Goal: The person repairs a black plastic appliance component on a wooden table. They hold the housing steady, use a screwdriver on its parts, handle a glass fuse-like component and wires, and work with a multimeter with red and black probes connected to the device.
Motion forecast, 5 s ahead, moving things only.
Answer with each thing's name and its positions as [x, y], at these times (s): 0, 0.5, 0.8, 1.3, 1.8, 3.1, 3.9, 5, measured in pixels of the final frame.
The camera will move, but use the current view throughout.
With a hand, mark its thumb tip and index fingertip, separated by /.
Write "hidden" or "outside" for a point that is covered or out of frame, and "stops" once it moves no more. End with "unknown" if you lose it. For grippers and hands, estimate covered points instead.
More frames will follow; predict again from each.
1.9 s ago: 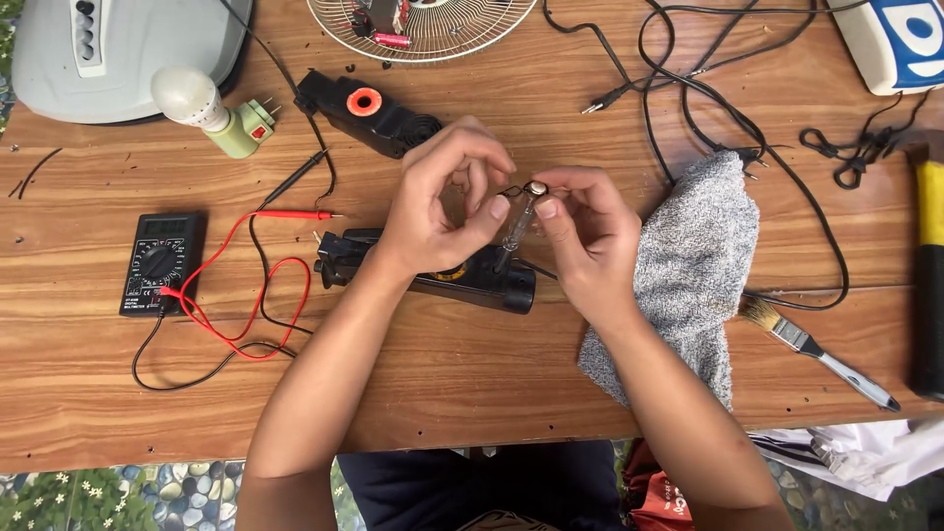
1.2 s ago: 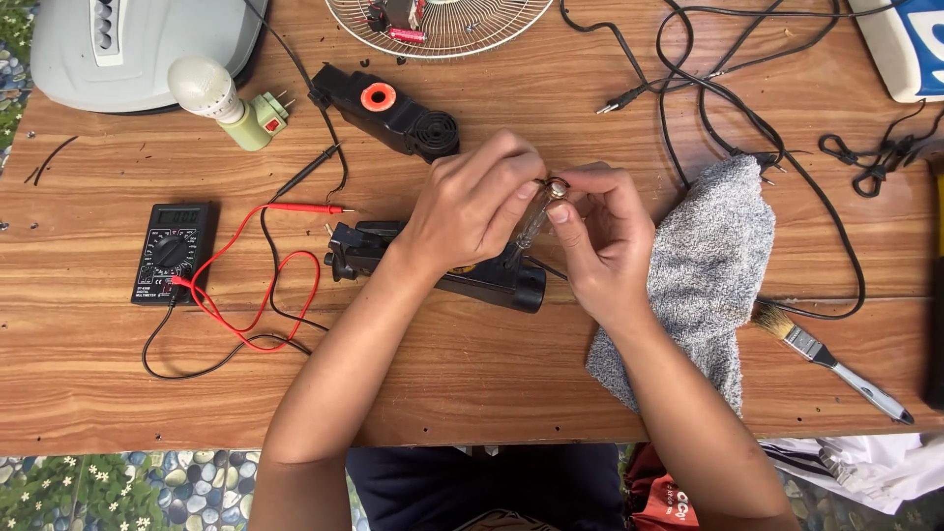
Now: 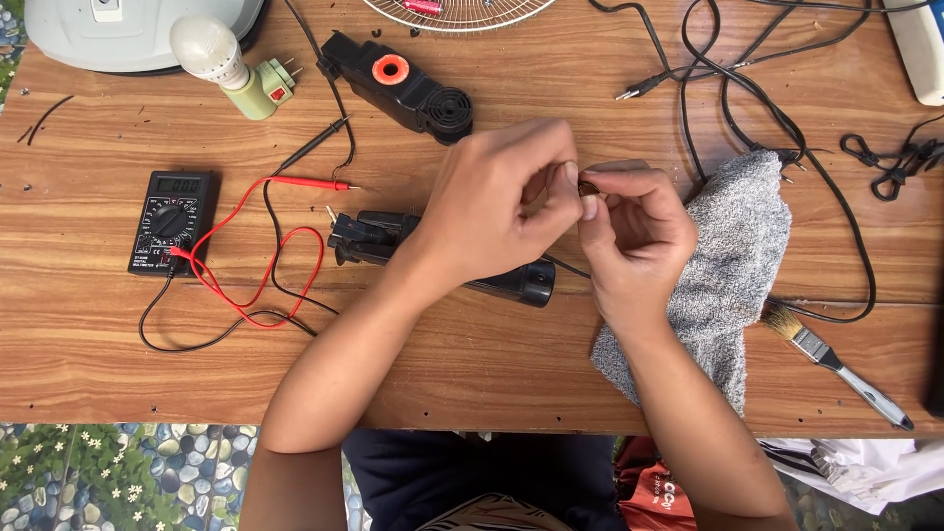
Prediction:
clear tester screwdriver: [581, 193] [552, 224] [552, 222] [549, 228] [552, 222] [544, 232] [551, 224] [557, 218]
left hand: [570, 175]/[554, 200] [555, 177]/[545, 182] [548, 177]/[541, 167] [546, 183]/[543, 196] [547, 171]/[540, 163] [546, 194]/[540, 203] [557, 180]/[539, 185] [559, 169]/[553, 158]

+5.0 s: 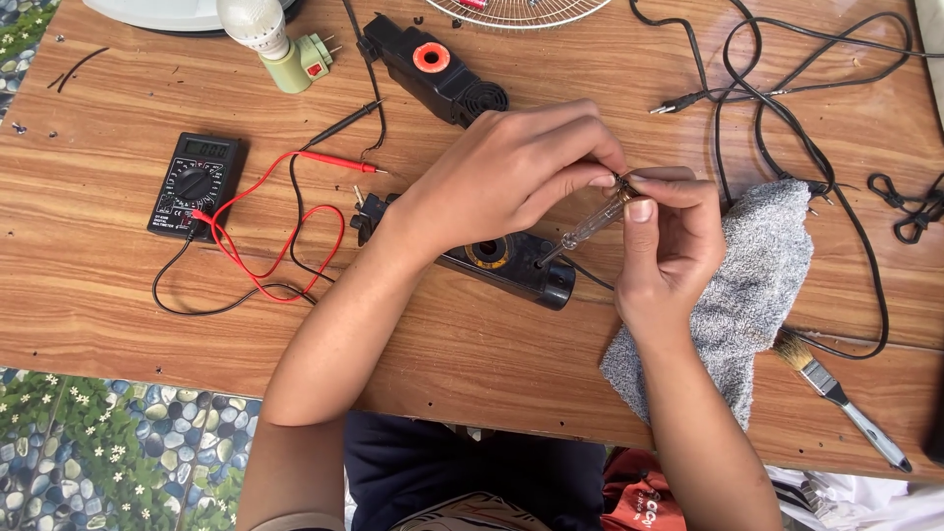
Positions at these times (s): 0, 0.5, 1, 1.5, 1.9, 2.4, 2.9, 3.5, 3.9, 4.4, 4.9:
clear tester screwdriver: [590, 226] [588, 230] [592, 225] [589, 226] [584, 231] [584, 233] [590, 228] [587, 228] [589, 231] [578, 244] [579, 243]
small dark ring clip: [621, 181] [620, 183] [618, 184] [617, 183] [616, 180] [616, 176] [615, 171] [616, 209] [609, 217] hidden hidden
left hand: [606, 176]/[601, 165] [610, 180]/[600, 186] [601, 179]/[603, 170] [594, 177]/[597, 167] [605, 189]/[582, 190] [605, 177]/[595, 204] [593, 173]/[585, 163] [593, 209]/[590, 195] [566, 206]/[573, 199] [556, 217]/[559, 217] [556, 220]/[572, 209]
right hand: [631, 200]/[640, 190] [628, 205]/[636, 195] [634, 199]/[641, 193] [630, 201]/[638, 194] [621, 206]/[631, 199] [627, 205]/[623, 192] [629, 206]/[642, 172] [569, 228]/[575, 214] [559, 237]/[568, 212] [559, 254]/[622, 235] [562, 254]/[617, 231]

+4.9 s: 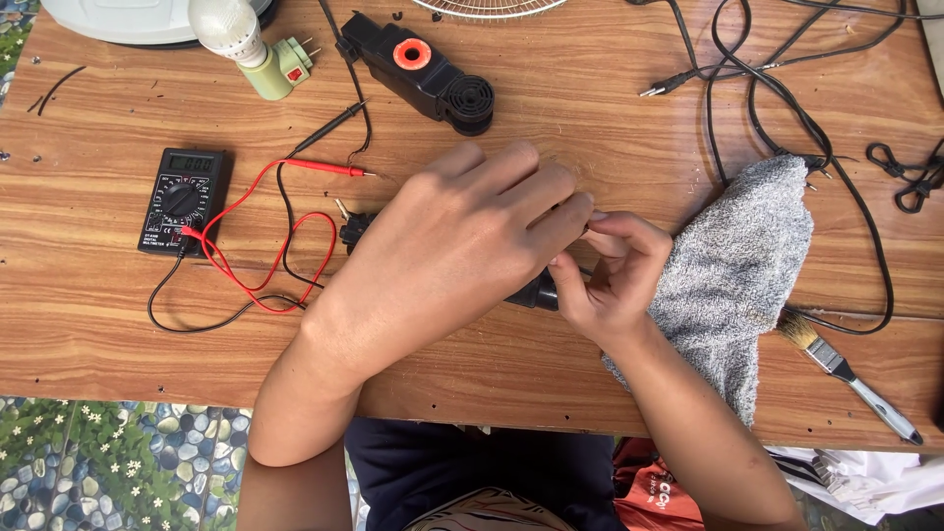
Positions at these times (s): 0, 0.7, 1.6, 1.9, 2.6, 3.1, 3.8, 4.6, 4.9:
clear tester screwdriver: [569, 236] [571, 233] [556, 243] [554, 251] [560, 270] hidden hidden [578, 261] [577, 258]
left hand: [536, 221]/[551, 209] [552, 213]/[571, 205] [566, 229]/[571, 233] [553, 228]/[562, 257] [569, 242]/[573, 242] [569, 238]/[567, 205] [579, 251]/[583, 206] [570, 243]/[589, 245] [567, 244]/[581, 246]
right hand: [552, 248]/[607, 222] [548, 251]/[604, 227] [532, 251]/[572, 237] [531, 261]/[562, 256] [535, 277]/[571, 269] [529, 267]/[575, 264] [538, 273]/[578, 289] [548, 268]/[598, 260] [547, 266]/[594, 254]

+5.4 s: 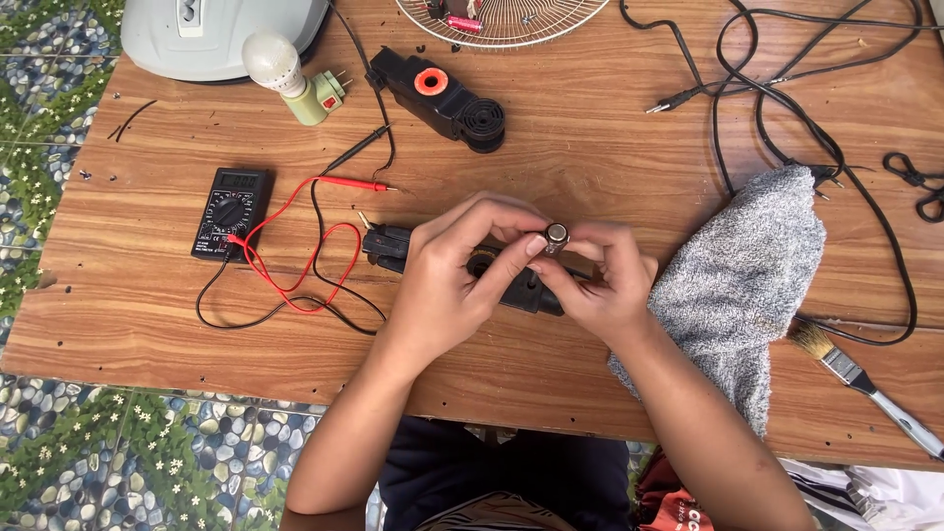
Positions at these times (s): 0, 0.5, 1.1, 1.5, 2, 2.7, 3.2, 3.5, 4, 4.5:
clear tester screwdriver: [552, 243] [552, 243] [566, 222] [563, 213] [554, 237] [542, 239] [545, 244] [546, 245] [554, 244] [554, 243]
small dark ring clip: hidden hidden hidden hidden [533, 222] [523, 218] [514, 204] [508, 196] [499, 182] [424, 127]
left hand: [541, 238]/[546, 230] [546, 245]/[547, 232] [494, 312]/[501, 237] [534, 314]/[509, 237] [531, 233]/[529, 211] [512, 213]/[521, 206] [517, 216]/[527, 213] [515, 223]/[528, 217] [484, 189]/[497, 182] [421, 139]/[414, 137]
right hand: [545, 258]/[580, 231] [542, 251]/[572, 235] [543, 231]/[547, 221] [548, 231]/[551, 206] [535, 252]/[553, 244] [530, 253]/[552, 249] [531, 257]/[549, 251] [531, 257]/[550, 251] [531, 258]/[551, 249] [532, 265]/[552, 248]

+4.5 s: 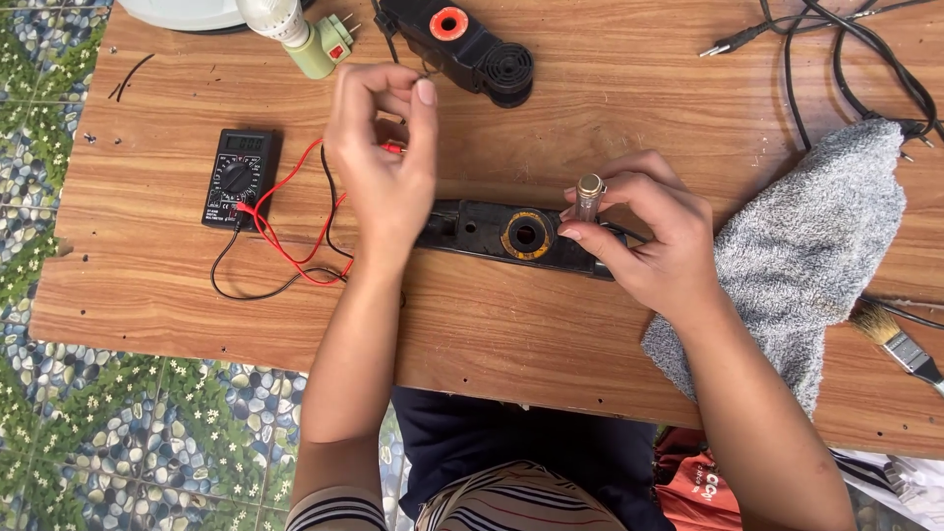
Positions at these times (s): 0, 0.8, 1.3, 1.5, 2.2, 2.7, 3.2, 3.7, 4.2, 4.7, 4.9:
clear tester screwdriver: [586, 205] [622, 186] [724, 149] [717, 157] [634, 199] [611, 221] [606, 219] [595, 224] stops
small dark ring clip: [429, 69] [548, 189] [574, 206] [576, 215] [579, 246] [581, 249] hidden hidden hidden hidden hidden
long black plastic housing with yellow ring: [504, 235] [504, 235] [504, 235] [504, 235] [509, 245] stops
left hand: [426, 85]/[417, 83] [529, 190]/[532, 181] [550, 212]/[554, 204] [552, 217]/[555, 211] [552, 248]/[567, 240] [559, 259]/[567, 245] [560, 246]/[556, 238] [563, 235]/[558, 228] [561, 237]/[565, 226] [567, 242]/[565, 233] [569, 246]/[565, 237]
right hand: [559, 231]/[584, 211] [601, 194]/[639, 159] [725, 138]/[796, 110] [706, 141]/[779, 114] [612, 201]/[667, 159] [591, 233]/[630, 185] [594, 232]/[620, 171] [592, 226]/[614, 188] [593, 226]/[613, 190] [592, 226]/[624, 188] [593, 228]/[622, 192]

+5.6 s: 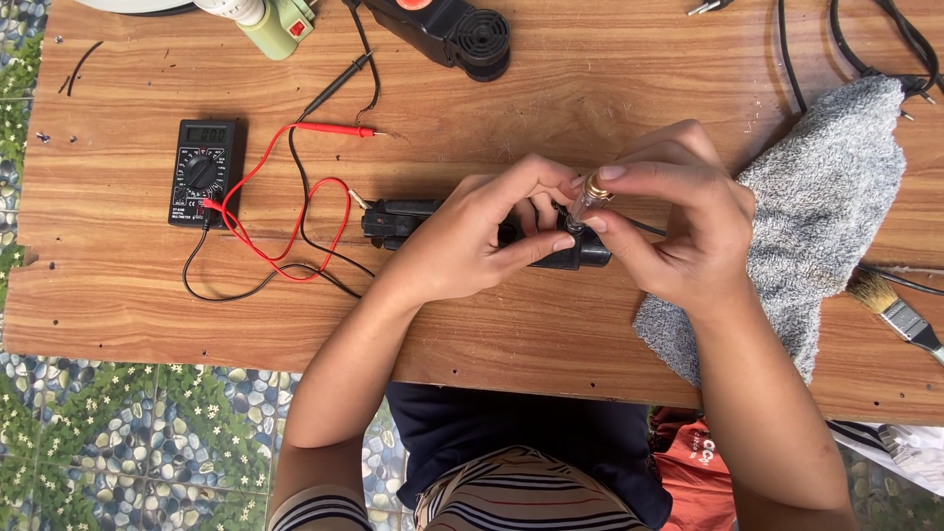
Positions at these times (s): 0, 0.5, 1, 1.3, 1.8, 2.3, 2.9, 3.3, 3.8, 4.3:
clear tester screwdriver: [584, 204] [586, 200] [577, 190] [591, 190] [650, 168] [627, 187] [597, 205] [585, 198] [604, 198] [592, 181]
left hand: [567, 248]/[577, 196] [569, 235]/[575, 184] [565, 232]/[565, 199] [566, 231]/[568, 209] [544, 203]/[562, 193] [538, 167]/[550, 155] [435, 146]/[435, 137] [280, 67]/[283, 31] [507, 290]/[529, 149] [535, 253]/[543, 175]
right hand: [581, 212]/[620, 174] [585, 204]/[627, 170] [580, 201]/[600, 162] [590, 195]/[587, 146] [690, 159]/[728, 100] [647, 168]/[671, 119] [607, 188]/[615, 152] [602, 181]/[622, 145] [618, 181]/[639, 148] [588, 191]/[590, 154]

